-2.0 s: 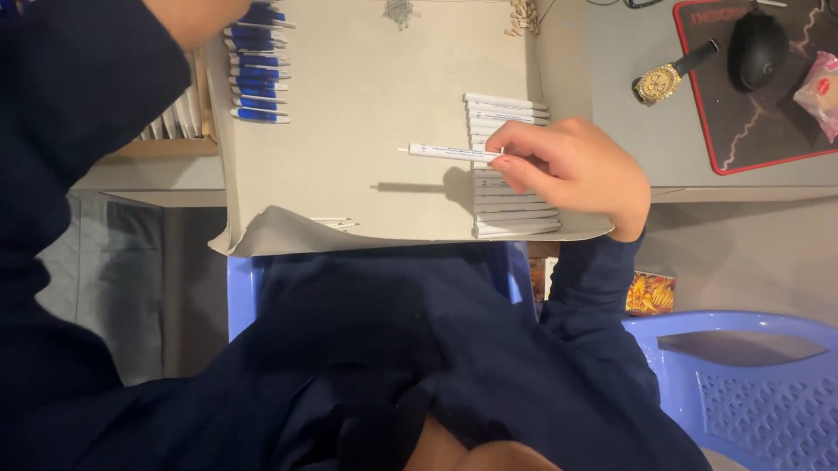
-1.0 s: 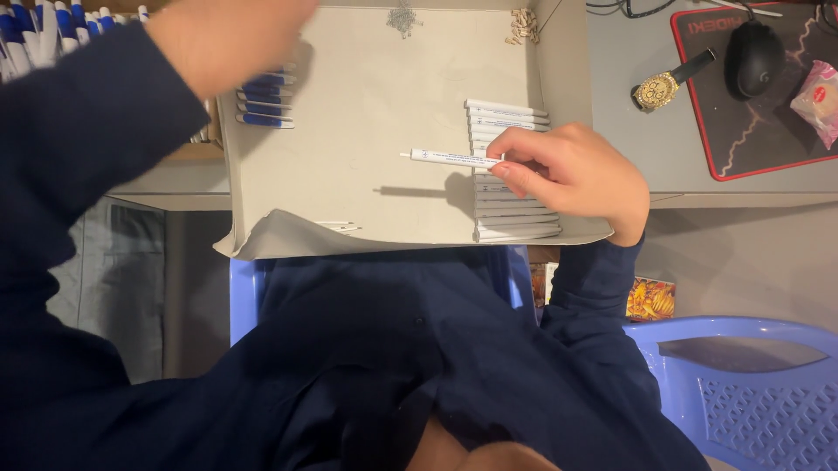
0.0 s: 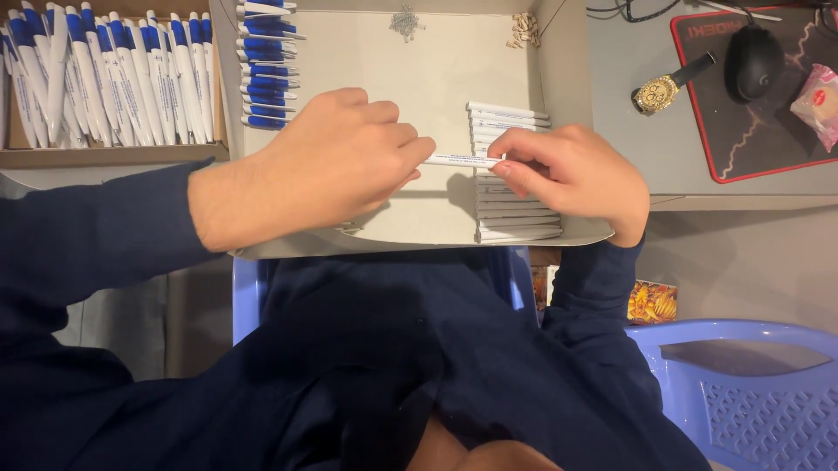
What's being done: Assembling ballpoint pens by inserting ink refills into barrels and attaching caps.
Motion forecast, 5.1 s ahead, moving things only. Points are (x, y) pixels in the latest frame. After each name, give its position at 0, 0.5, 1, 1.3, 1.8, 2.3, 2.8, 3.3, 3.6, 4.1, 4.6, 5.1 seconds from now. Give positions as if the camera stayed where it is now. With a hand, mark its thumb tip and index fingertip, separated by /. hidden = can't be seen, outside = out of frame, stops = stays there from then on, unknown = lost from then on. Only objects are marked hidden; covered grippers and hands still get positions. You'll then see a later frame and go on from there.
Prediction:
white printed pen barrel: (463, 161) (467, 161) (511, 171) (512, 168) (500, 162) (500, 163) (500, 161) (501, 159) (516, 145) (521, 158) stops
thin white ink refill: hidden hidden hidden hidden (447, 157) (429, 154) (409, 143) (403, 135) (410, 133) (436, 155) (383, 157) (323, 176)
left hand: (401, 163)/(391, 162) (388, 155)/(390, 166) (416, 165)/(436, 170) (411, 160)/(442, 162) (379, 152)/(397, 152) (337, 140)/(354, 146) (324, 129)/(342, 129) (313, 124)/(328, 124) (318, 128)/(329, 128) (355, 146)/(365, 148) (313, 140)/(318, 142) (266, 141)/(268, 154)
right hand: (501, 167)/(498, 165) (501, 167)/(499, 165) (493, 180)/(490, 165) (497, 176)/(487, 162) (502, 168)/(481, 157) (501, 169)/(483, 160) (504, 166)/(485, 159) (508, 163)/(488, 156) (509, 151)/(504, 144) (498, 170)/(501, 159) stops

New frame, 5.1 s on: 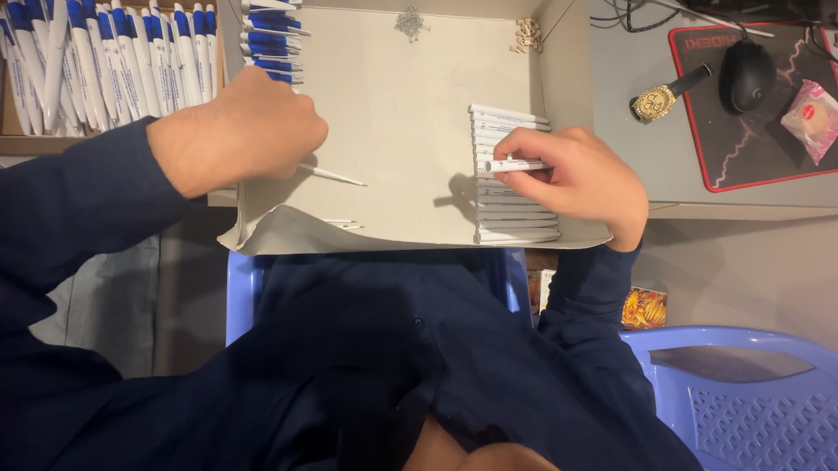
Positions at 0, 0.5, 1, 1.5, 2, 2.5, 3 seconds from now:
thin white ink refill: (325, 173) (306, 203) (309, 212) (319, 218) hidden hidden hidden
left hand: (268, 136)/(270, 149) (265, 181)/(273, 178) (254, 207)/(262, 193) (277, 191)/(285, 193) (304, 204)/(305, 211) (371, 179)/(366, 175) (469, 189)/(459, 177)

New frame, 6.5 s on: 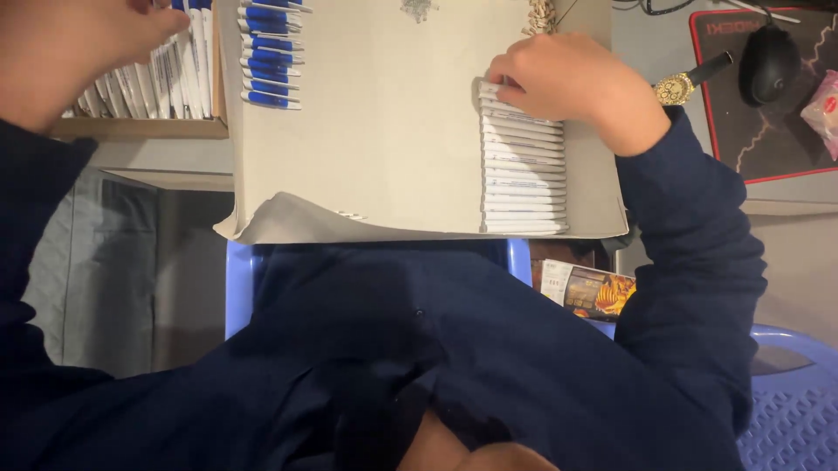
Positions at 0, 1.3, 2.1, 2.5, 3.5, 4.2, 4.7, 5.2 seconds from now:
white ballpoint pen with blue cap: hidden hidden hidden hidden hidden hidden (417, 98) (442, 120)
right hand: (505, 87)/(502, 86) (514, 88)/(472, 88) (513, 97)/(492, 102) (526, 173)/(508, 180) (543, 139)/(520, 150) (551, 117)/(526, 119) (501, 127)/(499, 102) (513, 131)/(519, 135)

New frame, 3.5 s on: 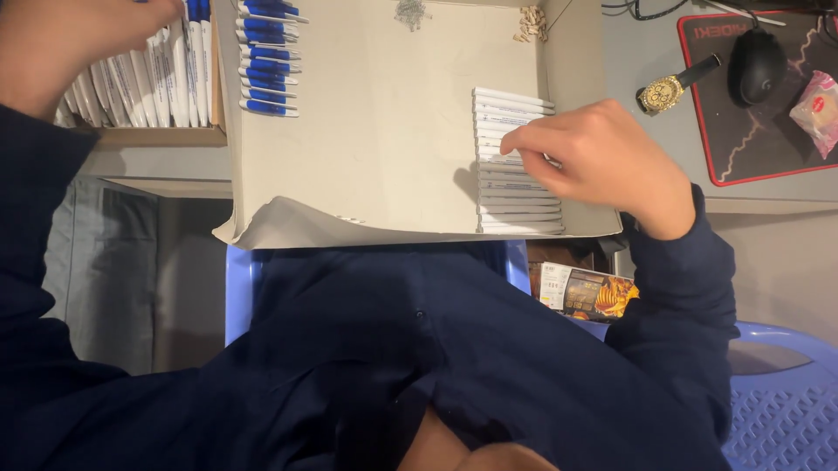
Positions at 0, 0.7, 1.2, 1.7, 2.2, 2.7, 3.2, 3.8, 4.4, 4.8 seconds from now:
white ballpoint pen with blue cap: hidden hidden (410, 102) (435, 123) (439, 134) (438, 142) stops
right hand: (535, 141)/(514, 152) (543, 119)/(518, 122) (493, 129)/(491, 106) (506, 133)/(512, 137) (506, 141)/(513, 148) (504, 144)/(513, 157) (504, 142)/(518, 158) (507, 142)/(527, 162) (507, 144)/(528, 160) (505, 141)/(520, 160)

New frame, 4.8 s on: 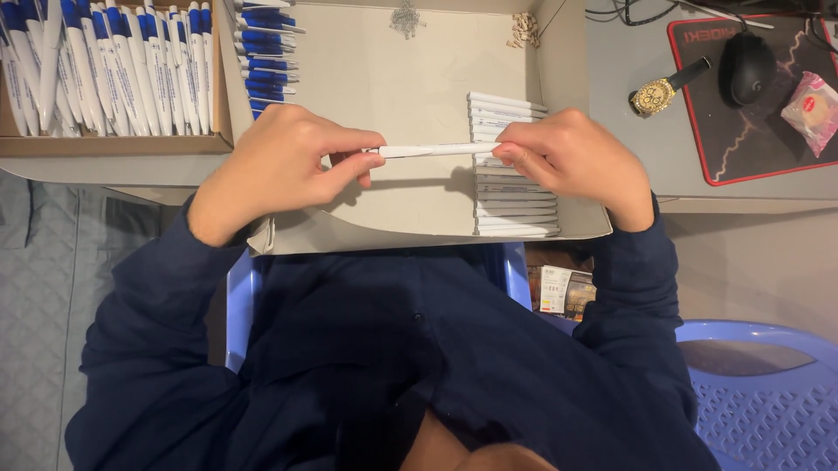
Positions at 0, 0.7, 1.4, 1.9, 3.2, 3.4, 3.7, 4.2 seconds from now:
white ballpoint pen with blue cap: (436, 149) (435, 151) (434, 167) (433, 166) (433, 166) (434, 165) (433, 160) (436, 159)
left hand: (372, 157)/(386, 161) (366, 155)/(377, 139) (367, 182)/(377, 169) (368, 178)/(377, 171) (370, 173)/(378, 184) (373, 173)/(364, 201) (368, 162)/(367, 191) (379, 172)/(391, 162)
right hand: (500, 146)/(515, 164) (508, 153)/(509, 161) (512, 158)/(508, 166) (507, 160)/(507, 165) (505, 162)/(508, 163) (502, 163)/(513, 161) (498, 160)/(501, 159) (499, 152)/(501, 168)

